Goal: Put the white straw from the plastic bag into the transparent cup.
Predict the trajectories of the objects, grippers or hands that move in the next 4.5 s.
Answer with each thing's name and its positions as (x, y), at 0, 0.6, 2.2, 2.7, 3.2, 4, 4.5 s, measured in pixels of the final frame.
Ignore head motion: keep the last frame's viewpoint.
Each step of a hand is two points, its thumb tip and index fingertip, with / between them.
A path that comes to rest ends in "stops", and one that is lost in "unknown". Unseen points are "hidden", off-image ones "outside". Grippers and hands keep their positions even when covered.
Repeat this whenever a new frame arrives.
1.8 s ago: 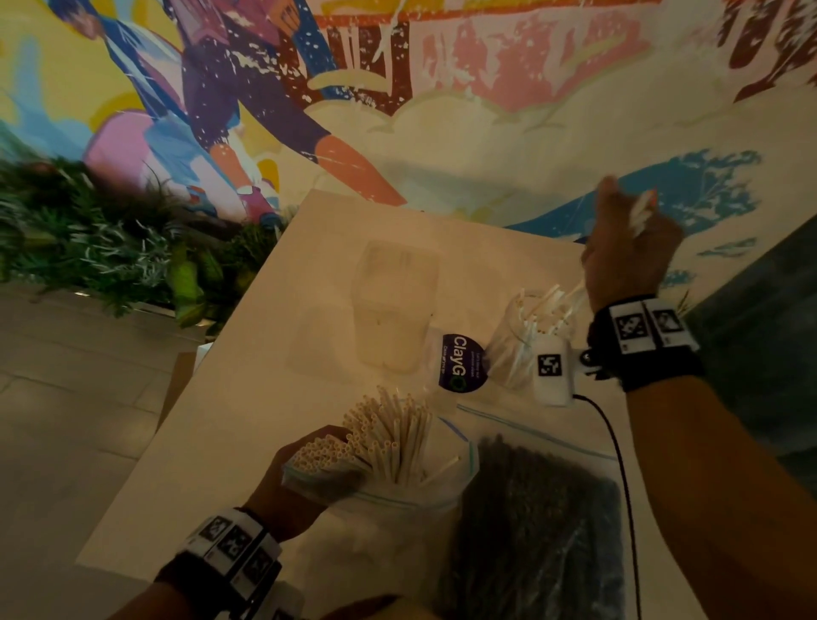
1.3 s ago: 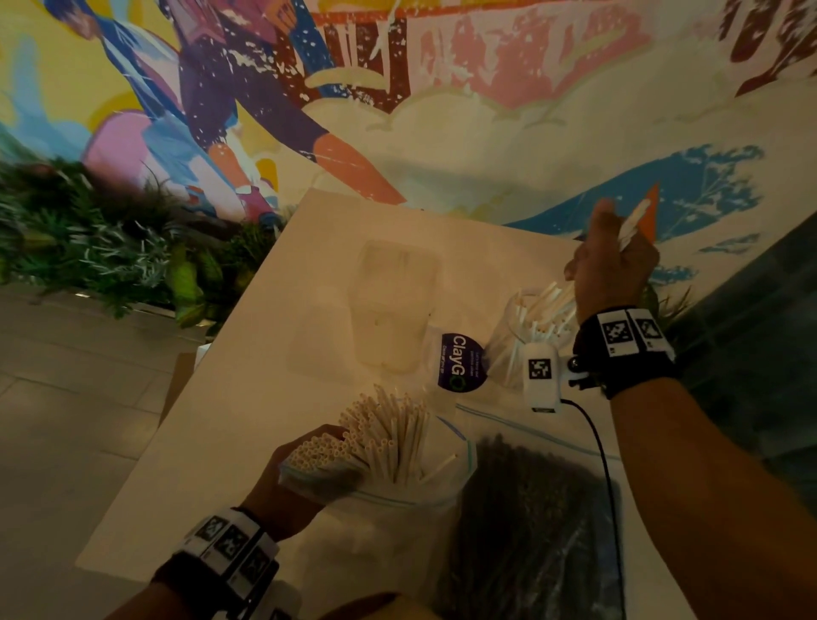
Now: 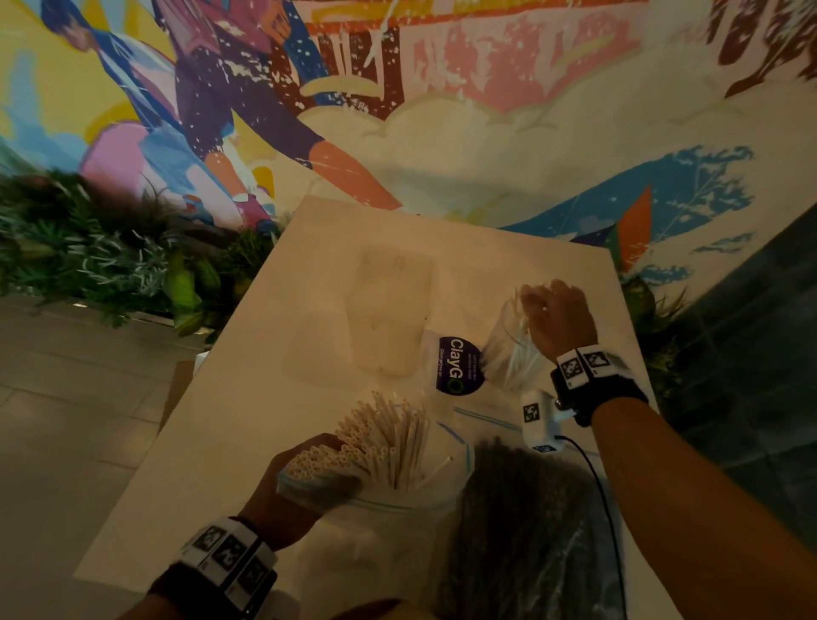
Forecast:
bunch of white straws: hidden hidden (428, 441) (442, 439) (472, 417) (585, 273) (562, 301)
left hand: (351, 501)/(352, 459) (359, 491)/(347, 441) (357, 482)/(359, 450) (358, 494)/(359, 442) (351, 491)/(343, 449) (329, 469)/(354, 451) (345, 478)/(354, 442)
right hand: (527, 285)/(530, 295) (464, 356)/(458, 349) (409, 437)/(414, 444) (425, 429)/(417, 426) (467, 393)/(459, 389) (595, 250)/(593, 236) (569, 280)/(565, 274)

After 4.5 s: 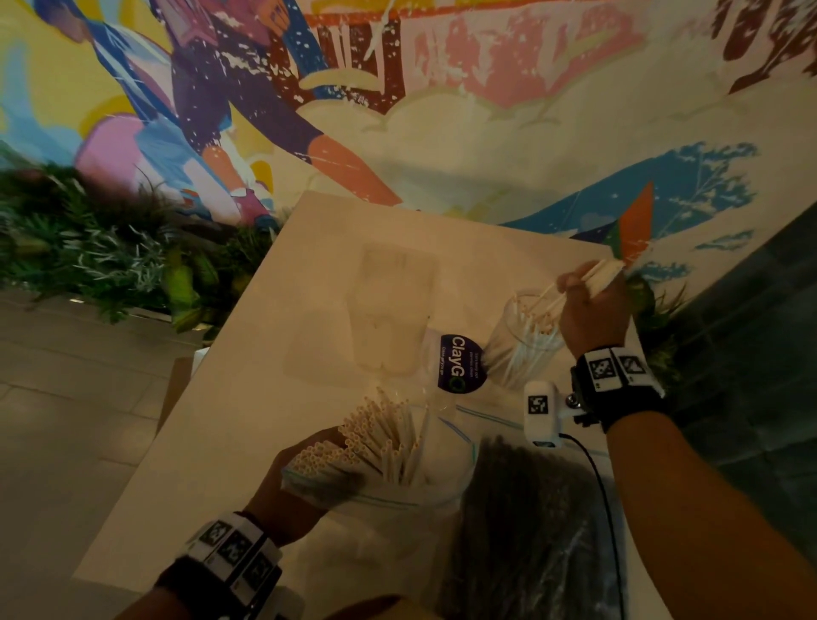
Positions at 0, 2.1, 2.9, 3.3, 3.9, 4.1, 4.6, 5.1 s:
bunch of white straws: hidden (424, 447) (443, 454) (441, 462) (470, 440) (502, 404) (682, 225) (610, 266)
left hand: (348, 478)/(357, 442) (360, 509)/(350, 449) (354, 476)/(357, 449) unknown
right hand: (574, 278)/(570, 272) (399, 456)/(397, 443) (419, 457)/(423, 460) (416, 471)/(413, 471) (448, 433)/(456, 439) (494, 383)/(497, 387) (701, 169)/(711, 168) (614, 238)/(606, 233)

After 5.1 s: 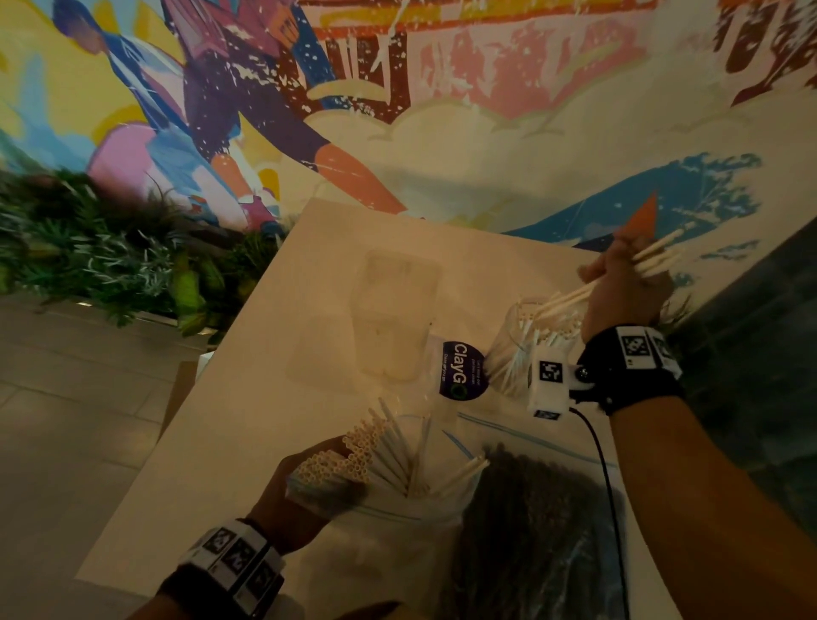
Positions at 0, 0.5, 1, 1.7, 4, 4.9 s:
bunch of white straws: (610, 275) (558, 312) hidden hidden hidden hidden
bunch of white straws: hidden hidden hidden hidden (429, 447) (449, 470)
left hand: (366, 494)/(360, 446) (362, 502)/(362, 445) (354, 487)/(357, 447) (365, 489)/(364, 445) (351, 496)/(360, 457) (345, 489)/(354, 466)
right hand: (615, 248)/(606, 243) (557, 285)/(569, 306) (548, 285)/(561, 288) (523, 305)/(527, 308) (405, 454)/(418, 448) (417, 478)/(432, 488)

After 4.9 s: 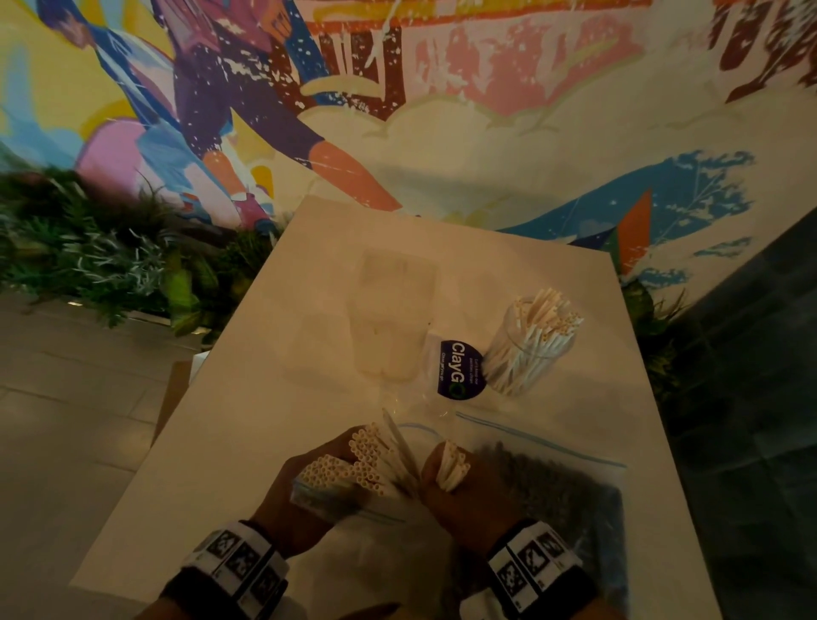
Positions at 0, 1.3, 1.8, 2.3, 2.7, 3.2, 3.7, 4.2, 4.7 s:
bunch of white straws: (449, 470) (648, 284) (587, 287) (596, 276) (581, 288) (573, 300) (554, 315) hidden hidden
left hand: (345, 490)/(353, 467) (352, 488)/(363, 458) (359, 489)/(372, 448) (358, 489)/(366, 441) (353, 490)/(366, 455) (353, 495)/(361, 449) (366, 489)/(365, 441) (364, 489)/(369, 452) (365, 489)/(371, 438)
right hand: (418, 480)/(432, 489) (625, 239)/(618, 256) (568, 258)/(572, 276) (583, 250)/(563, 280) (562, 261)/(550, 289) (560, 273)/(553, 305) (550, 280)/(561, 301) (543, 289)/(555, 286) (517, 301)/(537, 276)

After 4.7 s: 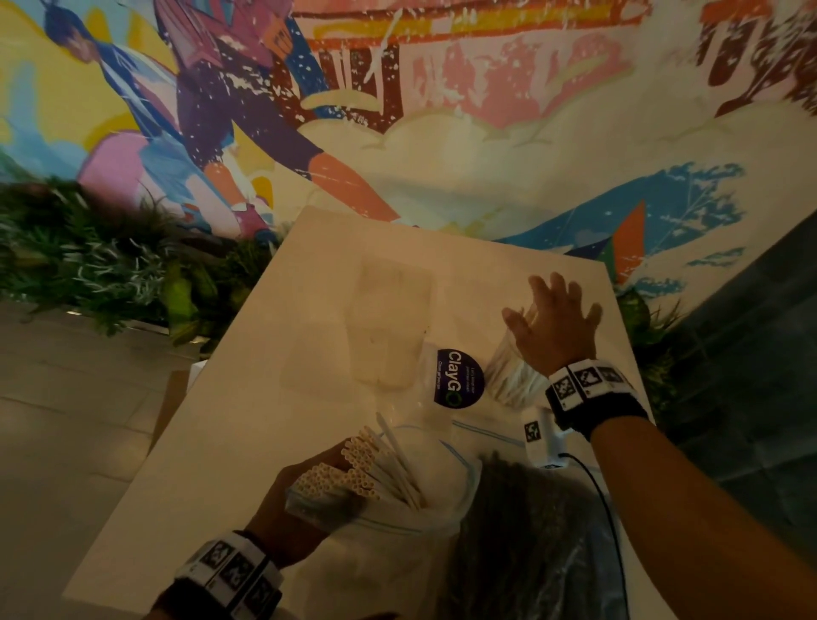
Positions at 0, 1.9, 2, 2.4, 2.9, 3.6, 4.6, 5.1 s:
bunch of white straws: hidden (452, 452) (461, 451) (453, 468) (475, 452) (485, 455) (693, 321) (730, 226)
right hand: (512, 310)/(531, 285) (422, 451)/(438, 457) (431, 443)/(451, 456) (422, 474)/(438, 480) (442, 445)/(471, 448) (453, 438)/(477, 448) (724, 218)/(755, 248) (716, 156)/(711, 164)

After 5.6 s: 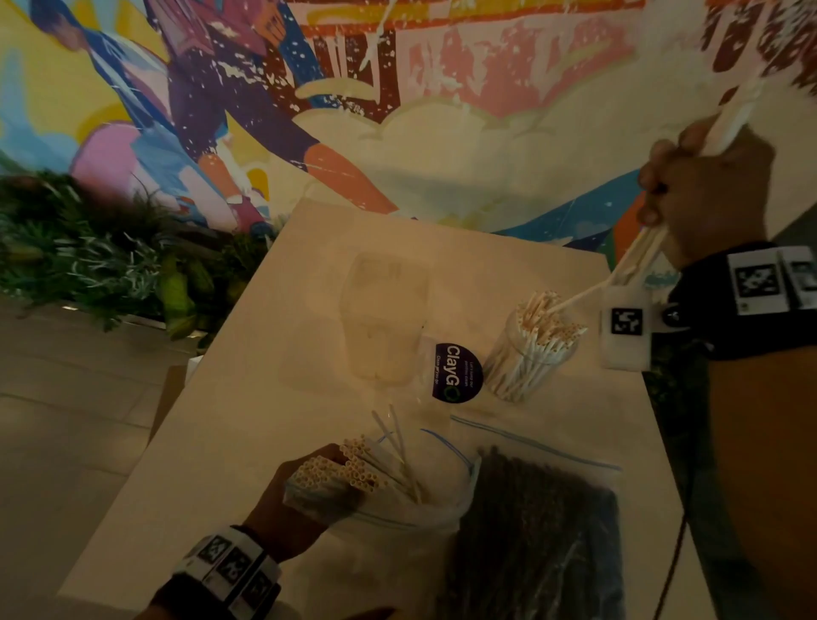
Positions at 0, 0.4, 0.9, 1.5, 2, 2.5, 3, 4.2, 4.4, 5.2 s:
bunch of white straws: (683, 192) (605, 267) (588, 291) (570, 311) hidden hidden hidden hidden hidden hidden
bunch of white straws: hidden hidden hidden hidden hidden hidden hidden hidden (445, 454) (472, 430)
right hand: (656, 164)/(675, 152) (604, 231)/(602, 229) (581, 264)/(589, 273) (589, 244)/(600, 250) (569, 257)/(581, 241) (524, 296)/(531, 294) (490, 311)/(497, 294) unknown

